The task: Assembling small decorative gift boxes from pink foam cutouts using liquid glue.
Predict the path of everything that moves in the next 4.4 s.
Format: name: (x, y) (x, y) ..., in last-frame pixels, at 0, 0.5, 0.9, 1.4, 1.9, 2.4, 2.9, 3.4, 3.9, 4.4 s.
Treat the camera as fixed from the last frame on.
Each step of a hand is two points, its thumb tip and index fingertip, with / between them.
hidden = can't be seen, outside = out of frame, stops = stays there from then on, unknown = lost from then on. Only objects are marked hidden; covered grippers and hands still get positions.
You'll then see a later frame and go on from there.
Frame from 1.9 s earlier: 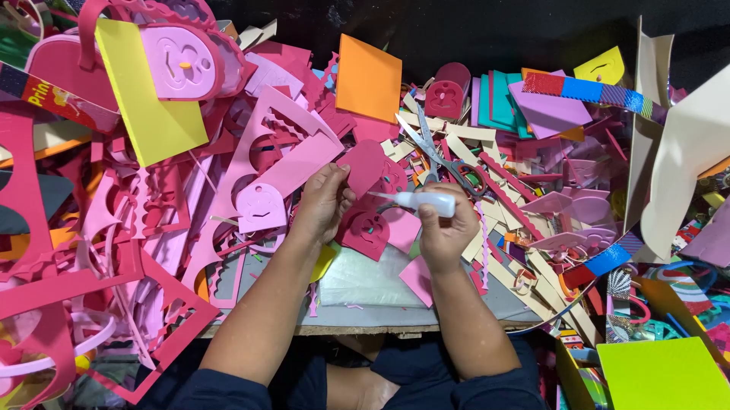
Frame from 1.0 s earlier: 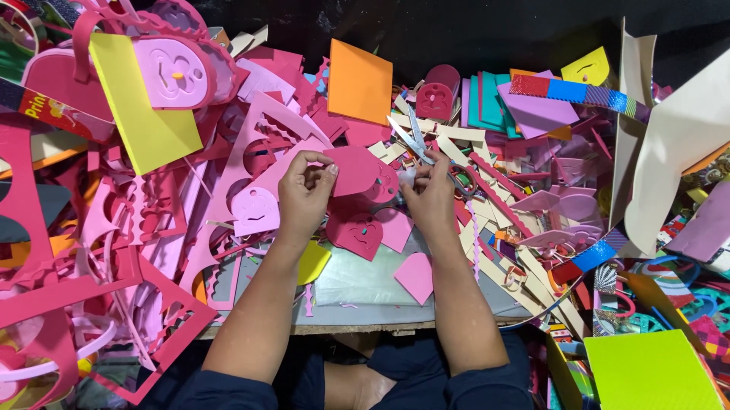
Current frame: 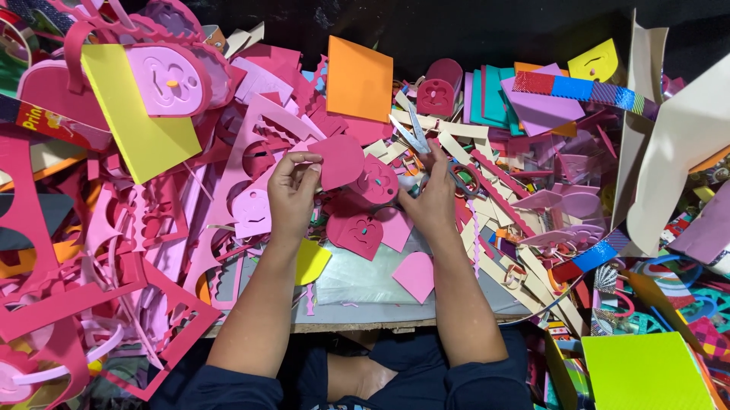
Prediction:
small white glue bottle: (407, 183) hidden hidden hidden hidden hidden hidden (390, 196) hidden hidden
plain dark pink arched foam cutout: (336, 161) (327, 159) (321, 163) (336, 158) (338, 178) (340, 182) (327, 168) (322, 167) (322, 188) (333, 199)
dark pink foam face piece with clear plastic wall: (376, 182) (376, 182) (350, 208) (361, 214) (378, 213) (385, 214) (363, 210) (360, 209) (351, 222) (362, 227)
left hand: (316, 168)/(318, 158) (310, 166)/(303, 156) (308, 163)/(303, 148) (317, 163)/(310, 150) (327, 167)/(327, 150) (335, 169)/(337, 154) (318, 157)/(323, 150) (311, 157)/(317, 149) (318, 171)/(328, 166) (330, 182)/(339, 179)
right hand: (398, 192)/(430, 140) (361, 208)/(394, 151) (349, 245)/(356, 189) (371, 207)/(382, 190) (387, 192)/(389, 175) (394, 192)/(392, 175) (376, 203)/(377, 194) (414, 174)/(394, 156) (363, 210)/(360, 192) (371, 220)/(376, 199)

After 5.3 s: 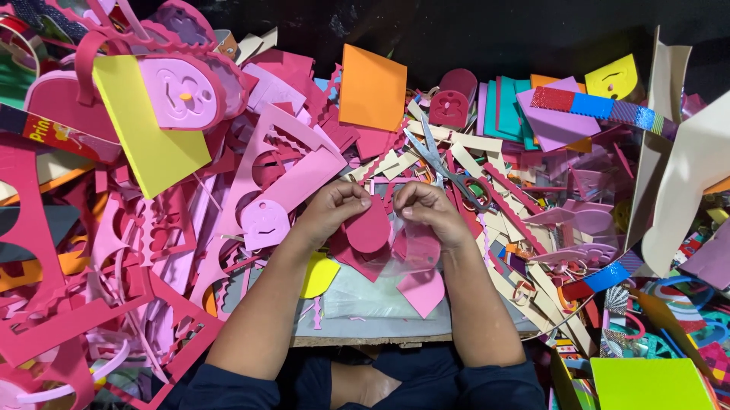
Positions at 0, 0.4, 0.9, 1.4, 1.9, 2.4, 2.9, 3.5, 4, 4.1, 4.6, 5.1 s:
dark pink foam face piece with clear plastic wall: (415, 247) (410, 245) (408, 243) (406, 242) (407, 244) (407, 244) (407, 245) (405, 245) (398, 243) stops

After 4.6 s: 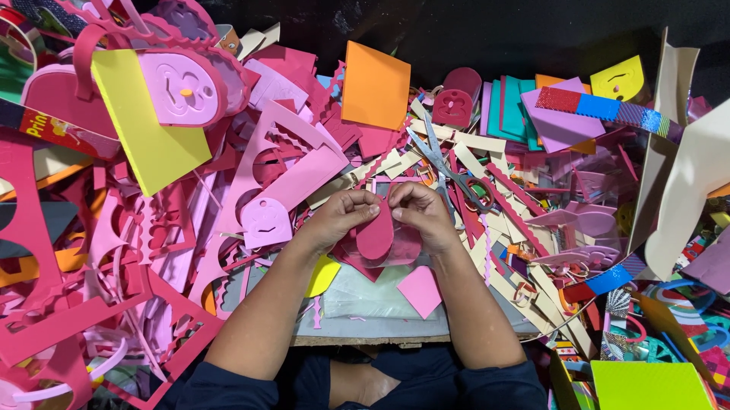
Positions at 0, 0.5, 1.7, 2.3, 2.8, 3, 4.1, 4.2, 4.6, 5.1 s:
plain dark pink arched foam cutout: (375, 231) (376, 229) (365, 213) (362, 208) (360, 206) (359, 205) (363, 205) (363, 207) (362, 208) (378, 216)
dark pink foam face piece with clear plastic wall: (400, 245) (400, 242) (381, 235) (385, 220) (386, 217) (385, 217) (388, 220) (387, 221) (387, 223) (376, 240)
left hand: (378, 209)/(381, 210) (378, 207)/(381, 206) (367, 189)/(367, 189) (363, 186)/(364, 186) (359, 183)/(360, 184) (357, 182)/(358, 183) (361, 182)/(361, 184) (361, 182)/(361, 185) (361, 183)/(361, 185) (378, 199)/(378, 193)
right hand: (392, 213)/(392, 204) (391, 212)/(392, 202) (387, 202)/(378, 192) (378, 215)/(376, 195) (370, 223)/(374, 195) (366, 229)/(374, 193) (363, 231)/(376, 189) (363, 234)/(375, 191) (362, 237)/(376, 193) (383, 217)/(397, 204)

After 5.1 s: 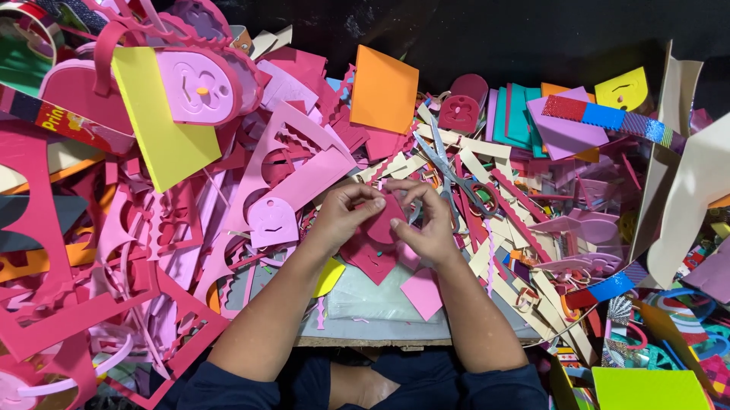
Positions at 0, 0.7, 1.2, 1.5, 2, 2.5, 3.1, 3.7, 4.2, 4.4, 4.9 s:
plain dark pink arched foam cutout: (384, 219) (383, 227) (376, 217) (372, 208) stops
dark pink foam face piece with clear plastic wall: (382, 243) (379, 254) (375, 244) (371, 238) (368, 237) (367, 238) (367, 236) (367, 237) (387, 228) stops
left hand: (385, 202)/(384, 195) (382, 206)/(383, 202) (377, 194)/(377, 193) (369, 185)/(369, 184) stops
right hand: (390, 219)/(404, 207) (396, 225)/(399, 205) (385, 242)/(390, 198) (368, 247)/(383, 186) (396, 222)/(382, 184) (386, 227)/(382, 185) (377, 236)/(381, 187) (372, 238)/(381, 186) (371, 239)/(382, 187) (370, 238)/(382, 186) (366, 237)/(383, 186)

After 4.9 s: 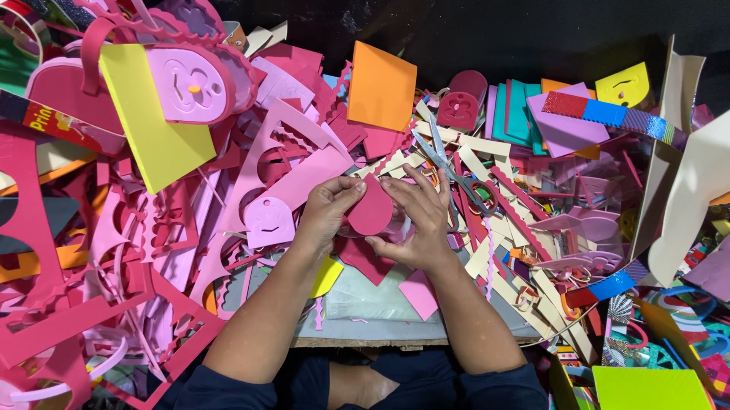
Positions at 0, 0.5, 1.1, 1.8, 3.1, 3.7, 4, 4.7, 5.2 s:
dark pink foam face piece with clear plastic wall: (389, 228) (377, 233) (364, 239) (366, 242) (367, 245) (366, 242) (364, 240) stops
left hand: (365, 185)/(363, 184) (380, 200)/(376, 198) (372, 192)/(372, 191) (374, 196)/(375, 193) (380, 199)/(379, 200) (378, 195)/(377, 196) (375, 194)/(375, 193) stops
right hand: (363, 239)/(380, 187) (372, 247)/(379, 191) (368, 243)/(380, 193) (402, 213)/(385, 193) (397, 209)/(387, 196) (394, 207)/(393, 199) (397, 206)/(389, 201) (392, 216)/(390, 203) (389, 215)/(389, 203)

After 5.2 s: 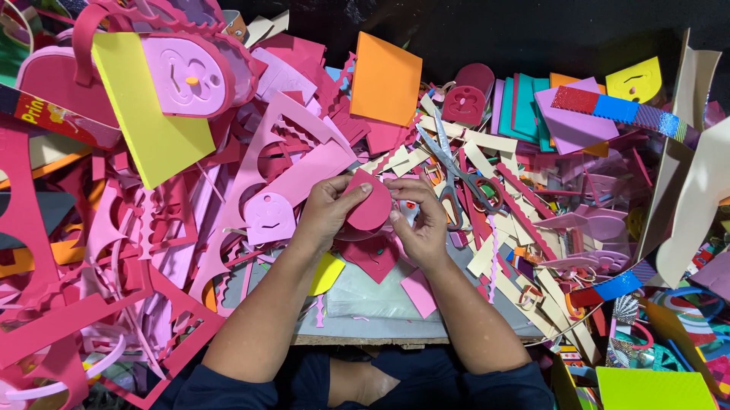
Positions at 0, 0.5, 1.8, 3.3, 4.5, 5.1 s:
plain dark pink arched foam cutout: (367, 202) (365, 199) (367, 199) (387, 200) (398, 192) (396, 193)
dark pink foam face piece with clear plastic wall: (364, 233) (360, 230) (364, 228) (374, 226) (373, 212) (369, 213)
left hand: (376, 189)/(374, 186) (370, 183)/(368, 182) (371, 181)/(370, 180) (385, 202)/(390, 187) (384, 233)/(388, 199) (383, 222)/(387, 197)
right hand: (391, 211)/(392, 199) (383, 213)/(389, 198) (365, 227)/(391, 196) (380, 228)/(407, 186) (391, 222)/(425, 177) (387, 225)/(425, 175)

